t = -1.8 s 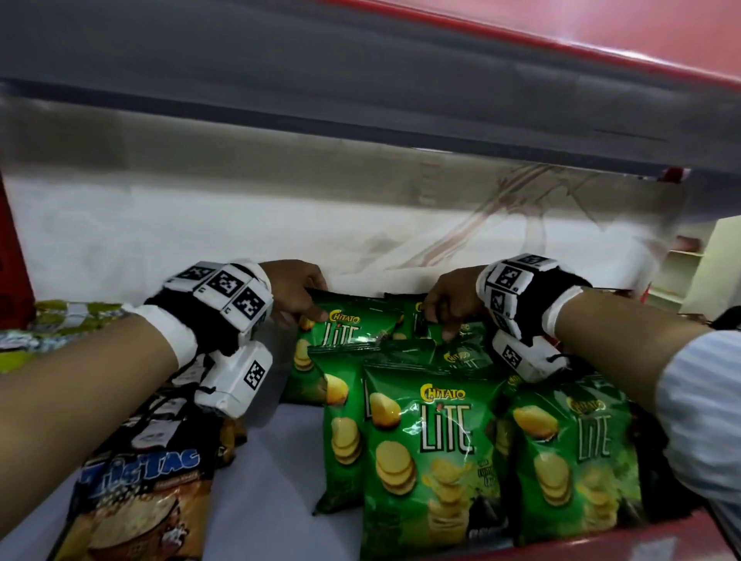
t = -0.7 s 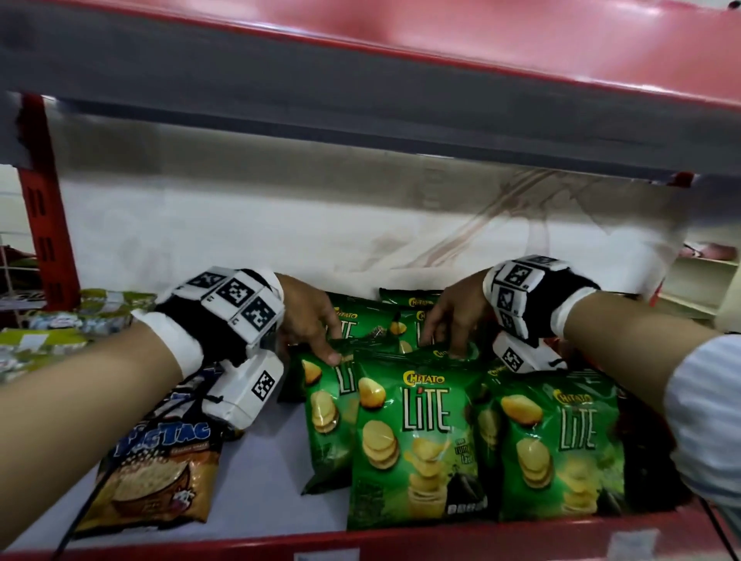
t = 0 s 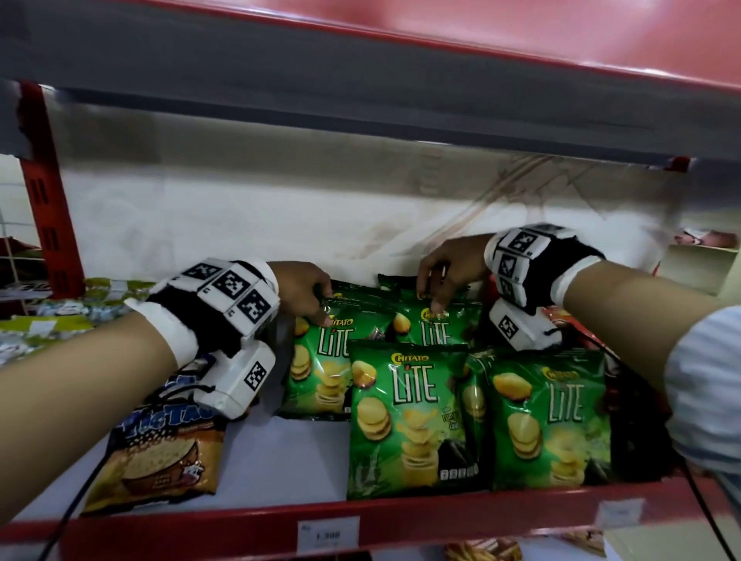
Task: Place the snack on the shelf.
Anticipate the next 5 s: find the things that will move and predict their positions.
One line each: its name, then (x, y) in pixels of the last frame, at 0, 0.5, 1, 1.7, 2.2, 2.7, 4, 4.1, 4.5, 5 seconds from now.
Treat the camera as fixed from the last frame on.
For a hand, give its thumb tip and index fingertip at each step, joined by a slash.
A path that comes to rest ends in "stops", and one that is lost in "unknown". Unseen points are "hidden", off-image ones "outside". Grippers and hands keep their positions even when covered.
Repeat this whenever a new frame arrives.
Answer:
green Chitato Lite chip bag: (412, 419) (407, 419) (331, 388) (331, 400) (335, 397) (344, 379) stops
green Chitato Lite chip bag: (551, 421) (551, 421) (551, 421) (552, 423) (459, 407) stops
green Chitato Lite chip bag: (325, 361) (332, 380) hidden hidden hidden hidden hidden hidden hidden hidden
green Chitato Lite chip bag: (476, 403) (474, 399) (456, 359) (453, 386) (453, 386) (453, 386) hidden hidden hidden hidden
left hand: (331, 320)/(329, 296) (416, 373)/(401, 344) (339, 344)/(336, 310) (350, 356)/(342, 317) (355, 355)/(346, 317) (334, 259)/(339, 258) (371, 285)/(330, 252) (374, 389)/(357, 321) (386, 412)/(362, 336) (397, 384)/(368, 317)
right hand: (434, 312)/(422, 295) (496, 348)/(464, 347) (470, 336)/(466, 309) (548, 396)/(517, 365) (456, 379)/(435, 332) (449, 272)/(439, 266) (446, 342)/(440, 281) (461, 444)/(447, 336) (453, 447)/(458, 340) (487, 403)/(498, 324)

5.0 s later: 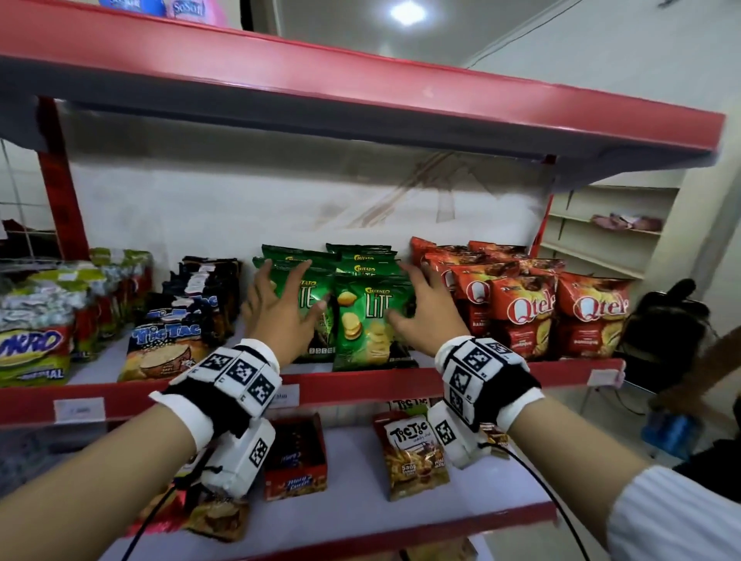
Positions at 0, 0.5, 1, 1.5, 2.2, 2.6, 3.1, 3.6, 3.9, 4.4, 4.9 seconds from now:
red Qtela chip bag: (523, 317) (523, 317) (536, 319) (509, 315) (496, 321) stops
red Qtela chip bag: (593, 317) (595, 317) (598, 317) (577, 313) (575, 320) stops
left hand: (325, 304)/(306, 262) (414, 274)/(410, 277) (539, 282)/(512, 265) (505, 310)/(507, 271) (509, 285)/(488, 265) (455, 232)/(451, 233) (444, 266)/(442, 259) (445, 263)/(440, 254) (476, 259)/(473, 258) (456, 264)/(461, 261) (499, 261)/(483, 258)
right hand: (384, 314)/(394, 265) (512, 273)/(513, 276) (593, 285)/(579, 261) (577, 303)/(559, 267) (567, 268)/(555, 264) (541, 226)/(530, 226) (477, 254)/(462, 250) (479, 244)/(468, 241) (529, 231)/(519, 232) (552, 272)/(538, 261) (555, 268)/(550, 268)

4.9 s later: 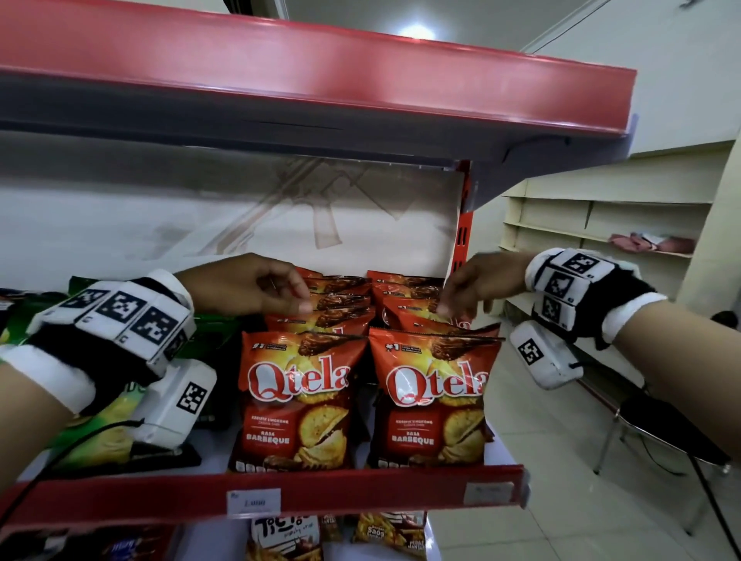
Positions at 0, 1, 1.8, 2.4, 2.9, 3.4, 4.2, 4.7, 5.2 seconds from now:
red Qtela chip bag: (296, 401) (302, 399) (310, 408) (347, 427) (347, 427) (347, 427) (347, 427) (347, 427) (303, 410)
red Qtela chip bag: (432, 399) (454, 392) (447, 400) (450, 401) (450, 397) (447, 397) (447, 396) (444, 398) (424, 403)
left hand: (310, 312)/(311, 303) (318, 346)/(313, 332) (324, 368)/(314, 305) (415, 340)/(400, 278) (428, 379)/(421, 319) (426, 377)/(418, 319) (429, 374)/(418, 329) (423, 377)/(414, 319) (326, 435)/(315, 368)
right hand: (440, 316)/(442, 315) (471, 390)/(443, 325) (456, 376)/(494, 278) (507, 283)/(493, 298) (487, 281)/(441, 328) (473, 302)/(454, 331) (425, 313)/(434, 301) (453, 295)/(452, 316) (399, 385)/(406, 338)

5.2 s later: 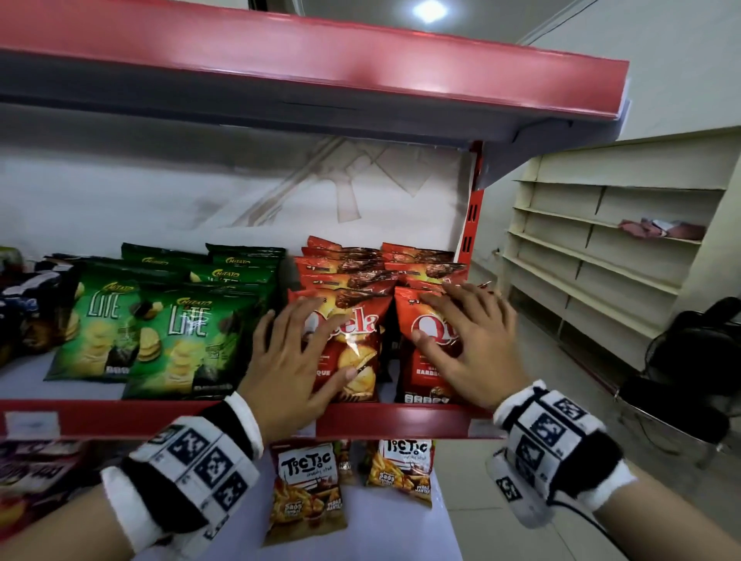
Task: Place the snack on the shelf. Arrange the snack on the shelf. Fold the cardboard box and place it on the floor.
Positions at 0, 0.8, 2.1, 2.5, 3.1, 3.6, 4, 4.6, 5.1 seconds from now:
red Qtela chip bag: (437, 346) (446, 341) (455, 342) (452, 344) (452, 344) (452, 344) (452, 344) hidden hidden
left hand: (354, 371)/(342, 321) (357, 359)/(311, 312) (349, 354)/(291, 294) (275, 344)/(270, 329) (155, 469)/(158, 472) outside outside outside outside
right hand: (416, 332)/(421, 296) (428, 334)/(509, 295) (493, 319)/(497, 325) (482, 342)/(485, 336) (373, 449)/(370, 444) outside outside outside outside

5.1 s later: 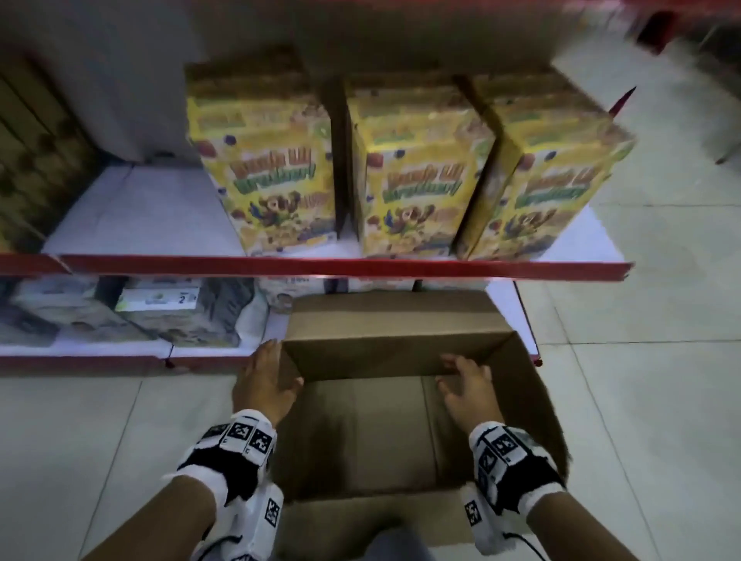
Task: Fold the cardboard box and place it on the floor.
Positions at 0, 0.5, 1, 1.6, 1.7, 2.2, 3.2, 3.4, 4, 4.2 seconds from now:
brown cardboard box: (405, 422) (394, 413) (395, 427) (398, 439) (398, 446) (400, 438) (401, 412) (397, 423) (393, 446) (397, 455)
left hand: (293, 378)/(274, 342) (282, 379)/(277, 335) (265, 378)/(278, 392) (220, 390)/(218, 384) (227, 399)/(233, 379) (255, 409)/(276, 381) (291, 349)/(288, 338) (286, 367)/(288, 338) (259, 368)/(287, 370) (255, 378)/(287, 382)
right hand: (442, 385)/(440, 362) (439, 349)/(440, 335) (503, 409)/(507, 391) (553, 485)/(547, 488) (578, 495)/(566, 491) (545, 439)/(551, 423) (522, 434)/(554, 407) (527, 435)/(552, 411) (561, 451)/(558, 429) (576, 474)/(570, 449)

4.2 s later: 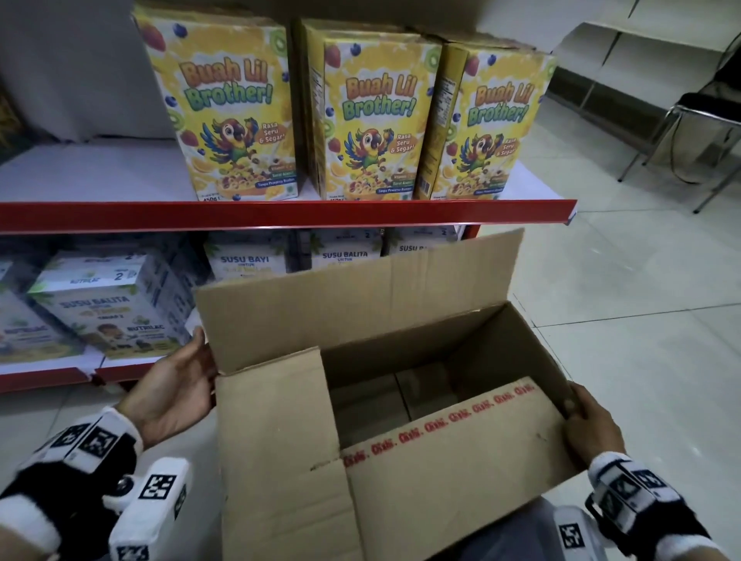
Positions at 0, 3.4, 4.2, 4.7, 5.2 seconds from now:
brown cardboard box: (382, 428) hidden hidden outside outside
right hand: (574, 410)/(561, 389) outside outside outside outside

